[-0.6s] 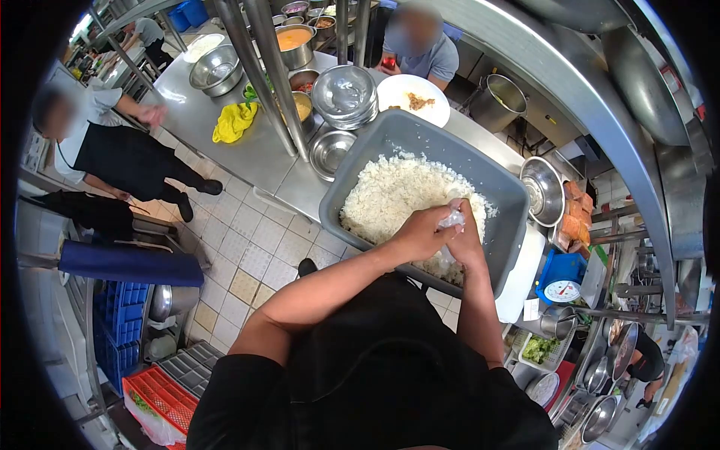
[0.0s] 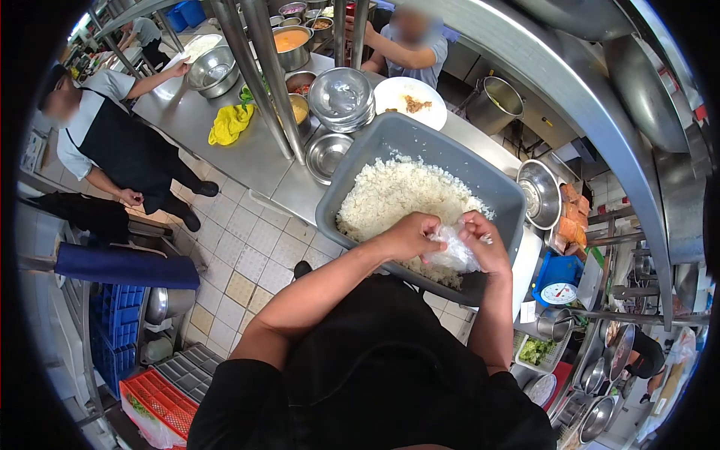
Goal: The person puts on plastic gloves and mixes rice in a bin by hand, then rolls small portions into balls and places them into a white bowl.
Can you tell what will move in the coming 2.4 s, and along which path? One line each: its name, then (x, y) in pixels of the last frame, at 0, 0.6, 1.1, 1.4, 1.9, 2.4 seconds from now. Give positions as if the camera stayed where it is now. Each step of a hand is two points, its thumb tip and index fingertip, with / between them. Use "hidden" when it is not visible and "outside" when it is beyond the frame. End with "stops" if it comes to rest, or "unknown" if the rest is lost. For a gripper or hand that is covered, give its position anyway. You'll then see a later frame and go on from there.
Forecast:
clear plastic glove: (452, 247) (447, 227) (434, 236) (435, 231) (435, 244) (498, 271)
left hand: (445, 244)/(441, 242) (443, 245)/(450, 218) (424, 246)/(440, 223) (424, 241)/(436, 217) (434, 259)/(435, 223) (367, 352)/(362, 335)
right hand: (457, 237)/(461, 225) (468, 210)/(463, 203) (461, 213)/(429, 205) (448, 211)/(426, 208) (428, 223)/(424, 212) (506, 254)/(503, 258)

